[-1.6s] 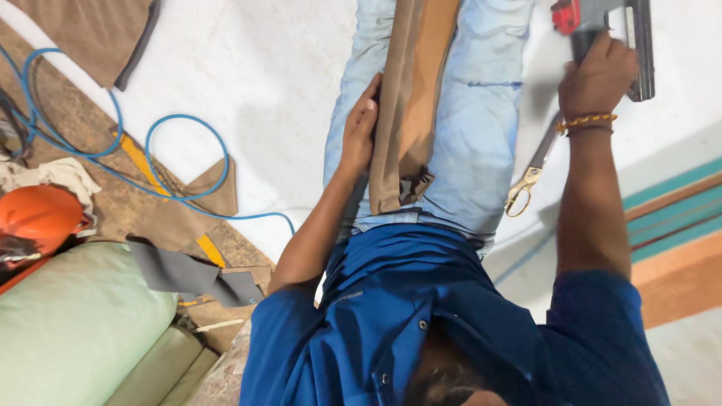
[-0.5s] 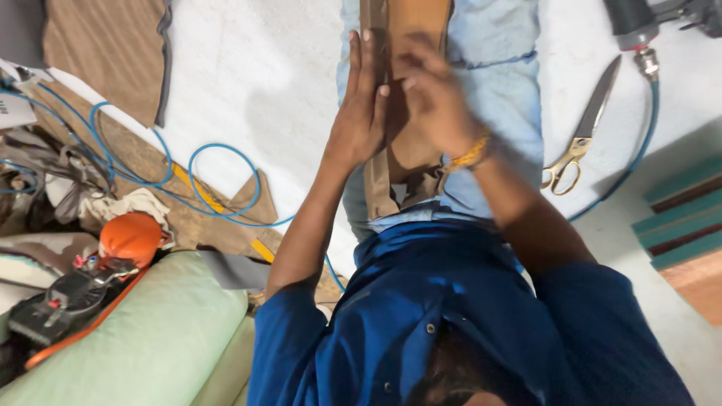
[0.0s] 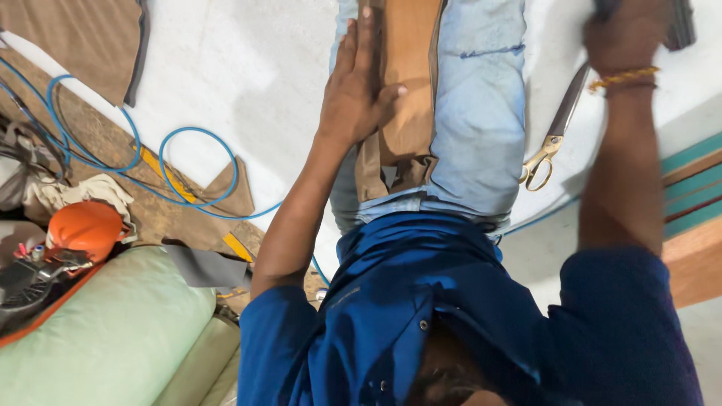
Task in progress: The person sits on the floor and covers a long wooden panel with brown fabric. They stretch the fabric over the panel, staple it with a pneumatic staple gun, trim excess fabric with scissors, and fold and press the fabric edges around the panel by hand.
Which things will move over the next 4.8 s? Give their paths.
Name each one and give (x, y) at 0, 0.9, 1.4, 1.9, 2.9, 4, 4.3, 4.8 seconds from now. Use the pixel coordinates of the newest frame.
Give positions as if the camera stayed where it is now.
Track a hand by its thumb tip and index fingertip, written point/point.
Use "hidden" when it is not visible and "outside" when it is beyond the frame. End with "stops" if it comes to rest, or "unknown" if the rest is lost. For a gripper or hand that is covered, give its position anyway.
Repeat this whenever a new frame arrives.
wooden panel covered in brown fabric: (404, 68) (396, 79) (406, 65) (404, 91) (404, 96) (411, 89) (407, 87) (407, 80)
grey and red pneumatic staple gun: (643, 14) (438, 65) (612, 19) (566, 30) (566, 30) (566, 30) (566, 30) outside
left hand: (406, 90)/(364, 14) (412, 112)/(362, 18) (404, 78)/(369, 13) (416, 192)/(362, 135) (409, 177)/(365, 126) (399, 182)/(388, 138) (407, 186)/(395, 136) (402, 169)/(398, 133)
right hand: (586, 26)/(610, 0) (462, 114)/(452, 81) (607, 45)/outside (560, 45)/(556, 29) (405, 153)/(405, 139) (407, 161)/(408, 151) (598, 21)/(605, 25) outside

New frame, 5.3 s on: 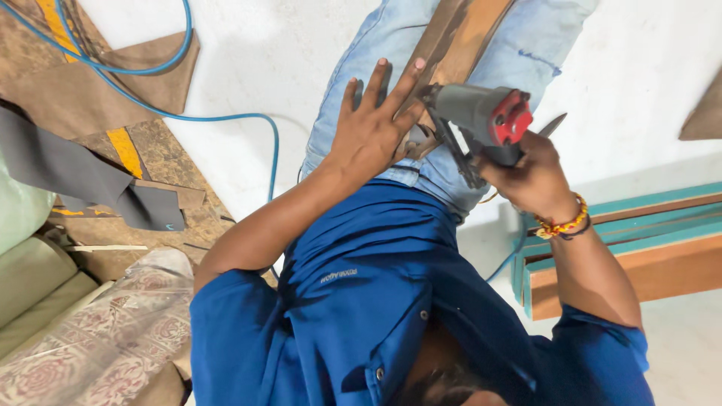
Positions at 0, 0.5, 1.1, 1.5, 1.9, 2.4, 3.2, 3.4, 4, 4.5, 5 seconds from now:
wooden panel covered in brown fabric: (463, 45) (454, 54) (443, 60) (443, 62) (444, 64) (442, 68) outside outside (519, 33) (520, 6) (506, 59)
grey and red pneumatic staple gun: (479, 124) (470, 141) (491, 119) (488, 121) (465, 155) (452, 159) (602, 94) (600, 116) stops
left hand: (402, 143)/(422, 102) (405, 121)/(409, 113) (401, 156)/(387, 92) (405, 123)/(392, 90) (411, 133)/(397, 90) (411, 136)/(385, 85) (464, 175)/(474, 87) (496, 144)/(513, 47) (472, 84)/(475, 35) (573, 106)/(599, 76) (491, 65)/(521, 35)
right hand: (479, 160)/(483, 142) (474, 179)/(482, 167) (485, 155)/(491, 155) (482, 157)/(487, 160) (472, 190)/(485, 183) (462, 192)/(466, 182) (582, 101)/(609, 91) (580, 87)/(597, 64) (489, 70)/(573, 44) (422, 46)/outside (464, 124)/(538, 105)

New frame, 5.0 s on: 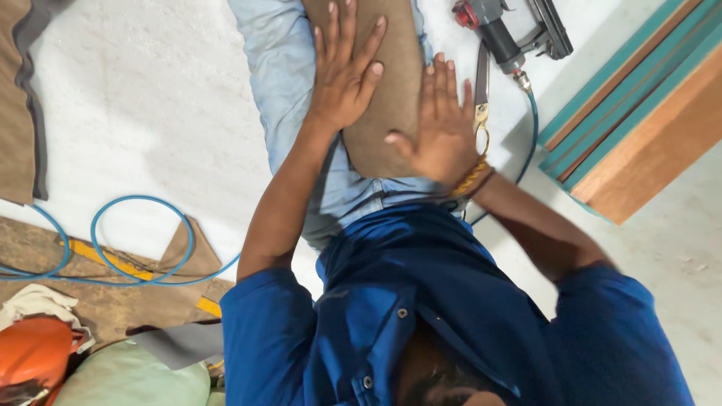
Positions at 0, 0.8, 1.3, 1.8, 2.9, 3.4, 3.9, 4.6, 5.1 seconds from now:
wooden panel covered in brown fabric: (381, 56) (361, 46) (369, 18) (372, 43) (365, 10) (370, 19) outside (359, 38) (368, 83)
left hand: (379, 65)/(380, 23) (462, 135)/(464, 96) (391, 65)/(356, 11) (382, 79)/(344, 29) outside outside outside unknown
right hand: (388, 134)/(436, 66) (342, 126)/(326, 92) (407, 116)/(404, 103) outside outside unknown

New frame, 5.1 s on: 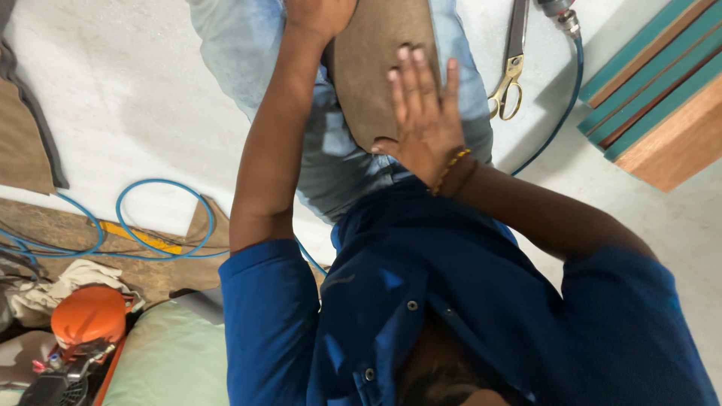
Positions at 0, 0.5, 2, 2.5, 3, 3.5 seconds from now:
wooden panel covered in brown fabric: (378, 39) (386, 7) outside outside (339, 57) (404, 164)
right hand: (369, 146)/(391, 69) (359, 149)/(346, 125) outside outside outside (453, 124)/(610, 47)

